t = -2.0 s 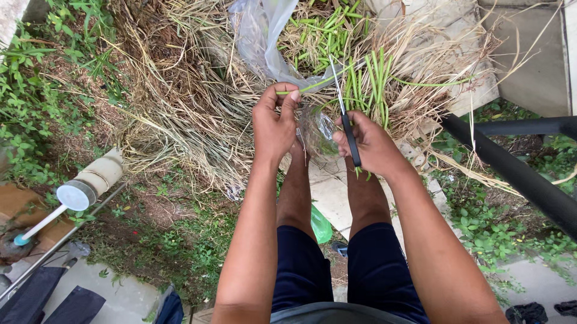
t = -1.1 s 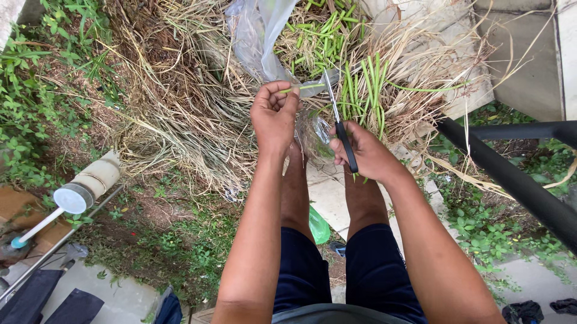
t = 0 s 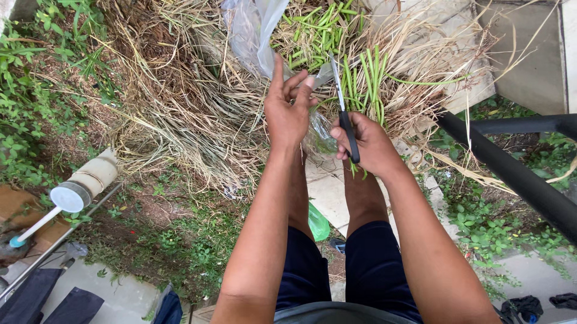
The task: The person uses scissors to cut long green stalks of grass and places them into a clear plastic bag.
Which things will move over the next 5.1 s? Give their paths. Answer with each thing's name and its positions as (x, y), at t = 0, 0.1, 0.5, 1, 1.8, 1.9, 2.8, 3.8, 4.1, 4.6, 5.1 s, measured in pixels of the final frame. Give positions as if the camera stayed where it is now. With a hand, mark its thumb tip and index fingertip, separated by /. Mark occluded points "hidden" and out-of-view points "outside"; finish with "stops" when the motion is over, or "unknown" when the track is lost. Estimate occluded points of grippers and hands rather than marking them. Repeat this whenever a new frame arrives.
black-handled scissors: (343, 111) (357, 114) (403, 115) (382, 119) (338, 103) (336, 108) (329, 114) (328, 113) (346, 106) (393, 124) (386, 125)
green grass stalk: hidden hidden (367, 74) (342, 63) (299, 69) (299, 69) (312, 81) (308, 81) hidden hidden hidden
green grass stalk: hidden hidden hidden hidden hidden hidden hidden hidden hidden (344, 87) (329, 109)
left hand: (307, 80)/(288, 61) (318, 85)/(284, 57) (386, 103)/(370, 97) (329, 95)/(329, 88) (285, 77)/(284, 72) (287, 78)/(284, 72) (303, 81)/(304, 78) (308, 80)/(309, 79) (307, 69)/(293, 52) (349, 111)/(334, 107) (314, 122)/(312, 116)
right hand: (332, 131)/(334, 128) (345, 132)/(345, 129) (384, 128)/(384, 125) (368, 136)/(364, 125) (328, 120)/(329, 119) (328, 124)/(327, 122) (321, 134)/(321, 129) (319, 135)/(321, 130) (336, 125)/(335, 122) (375, 138)/(373, 132) (369, 141)/(370, 136)

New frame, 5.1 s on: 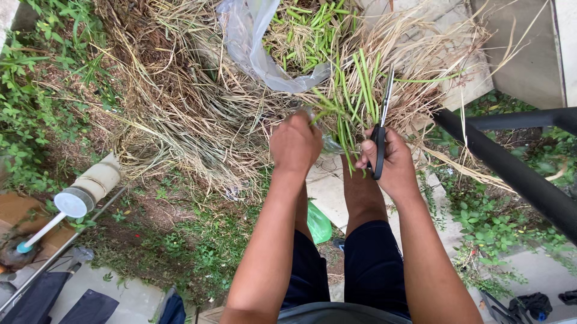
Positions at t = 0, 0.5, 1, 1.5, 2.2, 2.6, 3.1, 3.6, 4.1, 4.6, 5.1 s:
black-handled scissors: (381, 125) (353, 134) (328, 110) (323, 109) (323, 113) (321, 123) (332, 119) (382, 130) (388, 127) (349, 117) (339, 108)
green grass stalk: (325, 110) (301, 77) (294, 82) (305, 77) (296, 83) (294, 80) hidden hidden hidden hidden hidden
green grass stalk: hidden hidden hidden hidden hidden hidden hidden (364, 78) (346, 74) (325, 74) (291, 75)
left hand: (310, 123)/(307, 117) (297, 91)/(295, 89) (289, 86)/(287, 80) (296, 88)/(295, 76) (290, 87)/(290, 78) (288, 85)/(289, 80) (293, 83)/(286, 70) (372, 100)/(362, 99) (356, 90)/(352, 88) (310, 90)/(319, 75) (286, 84)/(289, 75)
right hand: (365, 141)/(366, 136) (341, 156)/(341, 138) (318, 131)/(322, 128) (316, 128)/(317, 126) (315, 135)/(319, 132) (315, 143)/(316, 138) (322, 139)/(324, 135) (367, 144)/(365, 141) (372, 142)/(368, 138) (339, 138)/(338, 127) (330, 127)/(331, 126)

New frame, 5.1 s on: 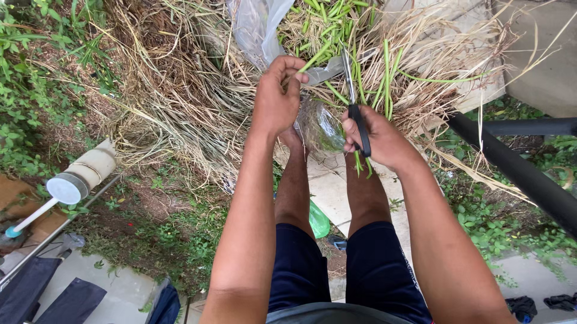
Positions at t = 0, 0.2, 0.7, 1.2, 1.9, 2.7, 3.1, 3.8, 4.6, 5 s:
black-handled scissors: (353, 103) (344, 108) (343, 108) (341, 113) (373, 124) (392, 131) (364, 109) (346, 101) (348, 108) (349, 111)
green grass stalk: (307, 66) (325, 76) (324, 70) (330, 67) hidden hidden hidden hidden hidden hidden
green grass stalk: hidden hidden hidden hidden hidden (356, 41) (350, 55) (326, 72) (323, 70) (321, 61)
left hand: (301, 75)/(305, 65) (311, 82)/(318, 72) (313, 73)/(317, 70) (319, 68)/(319, 67) (338, 68)/(326, 35) (356, 76)/(353, 69) (330, 71)/(331, 61) (321, 81)/(318, 75) (317, 74)/(313, 72) (314, 69)/(315, 60)
right hand: (343, 122)/(342, 122) (336, 130)/(336, 124) (335, 130)/(335, 124) (332, 134)/(334, 127) (359, 144)/(358, 140) (379, 150)/(374, 137) (353, 133)/(352, 119) (336, 124)/(339, 122) (340, 131)/(342, 128) (341, 132)/(339, 123)

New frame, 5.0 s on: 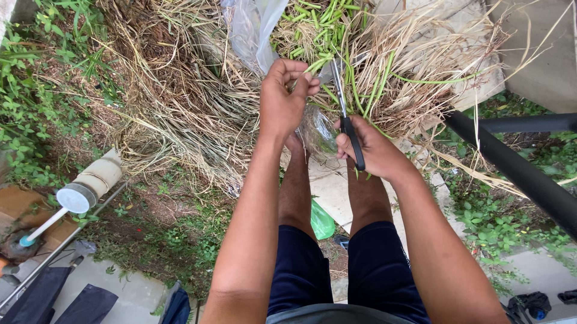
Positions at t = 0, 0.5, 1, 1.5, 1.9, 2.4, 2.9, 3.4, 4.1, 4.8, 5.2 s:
black-handled scissors: (344, 115) (340, 116) (358, 98) (372, 177) outside outside outside outside outside outside outside
green grass stalk: (315, 67) (322, 80) hidden hidden hidden hidden hidden hidden hidden hidden hidden
left hand: (308, 75)/(309, 67) (315, 81)/(314, 73) (316, 65)/(295, 34) (254, 166)/(255, 152) (182, 290)/(189, 271) outside outside outside outside outside outside
right hand: (336, 136)/(335, 127) (331, 137)/(331, 129) (345, 117)/(347, 119) (355, 211)/(360, 182) outside/(355, 312) outside outside outside outside outside outside

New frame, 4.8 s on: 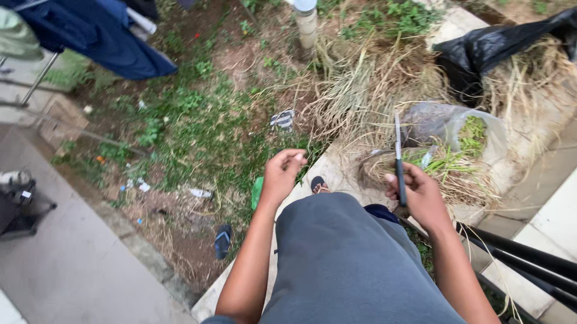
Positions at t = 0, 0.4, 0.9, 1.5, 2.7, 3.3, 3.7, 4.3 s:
black-handled scissors: (398, 160) (411, 188) (373, 231) (346, 237) (310, 211) (323, 221) (352, 232) (407, 263)
left hand: (298, 156)/(302, 151) (319, 176)/(323, 174) (300, 234)/(304, 231) (249, 250)/(251, 246) (246, 219)/(251, 212) (249, 221)/(257, 212) (264, 224)/(275, 216) (330, 212)/(341, 210)
right hand: (389, 179)/(391, 167) (401, 207)/(401, 195) (369, 252)/(367, 240) (343, 256)/(342, 243) (304, 225)/(306, 217) (315, 235)/(317, 228) (343, 245)/(344, 239) (391, 276)/(397, 262)

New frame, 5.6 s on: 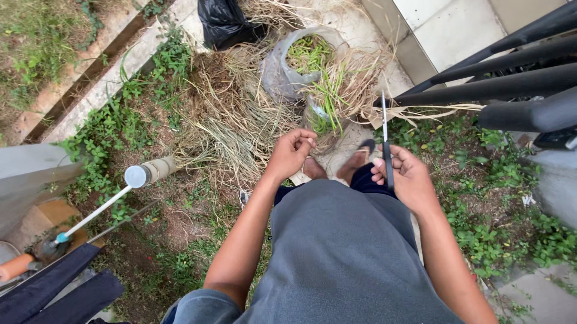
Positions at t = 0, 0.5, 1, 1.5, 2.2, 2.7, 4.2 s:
black-handled scissors: (386, 141) (395, 121) (400, 116) (403, 89) (371, 67) (374, 78) (361, 12)
bunch of long green stalks: (328, 99) (328, 99) (328, 99) (338, 76) (339, 80) (337, 74) (333, 55)
left hand: (308, 142)/(314, 137) (337, 111)/(341, 105) (351, 108)/(354, 106) (351, 84)/(349, 82) (352, 85)/(345, 86) (340, 88)/(344, 87) (334, 58)/(338, 57)
right hand: (378, 163)/(378, 149) (393, 136)/(390, 126) (398, 134)/(399, 125) (400, 104)/(400, 97) (366, 77)/(368, 77) (369, 91)/(371, 87) (335, 47)/(344, 28)

